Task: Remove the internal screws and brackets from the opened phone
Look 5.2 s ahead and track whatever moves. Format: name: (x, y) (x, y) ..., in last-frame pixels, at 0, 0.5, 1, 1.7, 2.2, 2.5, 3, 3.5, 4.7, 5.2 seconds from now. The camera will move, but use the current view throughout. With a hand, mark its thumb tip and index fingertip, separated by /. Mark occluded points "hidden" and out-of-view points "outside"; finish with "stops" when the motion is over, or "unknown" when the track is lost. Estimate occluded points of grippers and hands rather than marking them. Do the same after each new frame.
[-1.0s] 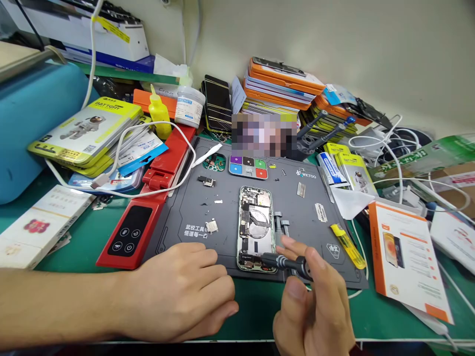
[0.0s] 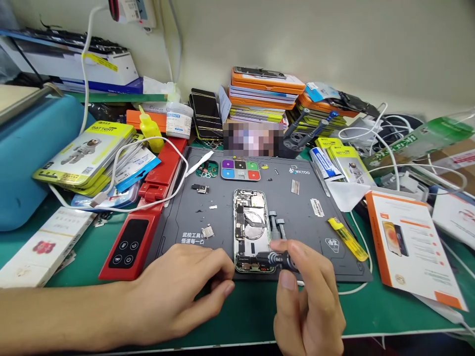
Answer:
dark gray precision screwdriver: (277, 259) (276, 260) (273, 261) (272, 262) (272, 262) (273, 262) (326, 282) (297, 275) (286, 265) (298, 262)
left hand: (224, 278)/(226, 287) (226, 280)/(223, 291) (226, 276)/(219, 292) (227, 276)/(224, 287) (231, 279)/(226, 287) (236, 283)/(231, 288) (240, 278)/(246, 282) (237, 270)/(245, 274) (239, 286)/(251, 275) unknown
right hand: (284, 272)/(294, 252) (282, 272)/(293, 253) (278, 272)/(292, 253) (266, 261)/(284, 249) (267, 263)/(289, 248) (267, 265)/(288, 250) (284, 272)/(329, 253) (289, 270)/(349, 249) (289, 265)/(317, 231) unknown

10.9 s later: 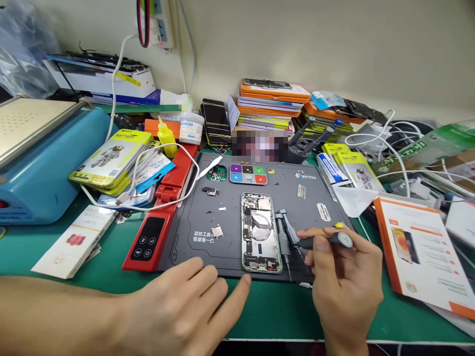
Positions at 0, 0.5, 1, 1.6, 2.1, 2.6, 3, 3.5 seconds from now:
gray knurled precision screwdriver: (284, 241) (284, 241) (284, 241) (284, 241) (284, 241) (287, 237) (293, 248) (308, 262)
gray knurled precision screwdriver: (321, 242) (327, 243) (325, 244) (348, 248) (299, 230) stops
left hand: (231, 305)/(250, 279) (213, 236)/(207, 235) (222, 241)/(219, 240) (224, 246)/(224, 240) (226, 246)/(224, 240) (229, 247)/(225, 238) (230, 247)/(222, 240) (241, 256)/(246, 259)
right hand: (310, 236)/(324, 228) (315, 237)/(322, 221) (315, 239)/(320, 220) (343, 240)/(366, 215) (291, 230)/(294, 231) (281, 227)/(287, 235) (295, 242)/(306, 218) (318, 259)/(337, 235)

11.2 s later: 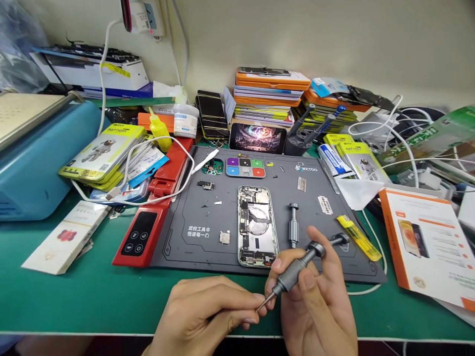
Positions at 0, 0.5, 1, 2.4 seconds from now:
gray knurled precision screwdriver: (292, 274) (284, 266) (274, 257) (264, 258)
left hand: (250, 308)/(271, 310) (258, 300)/(262, 314) (244, 299)/(248, 320) (246, 298)/(248, 317)

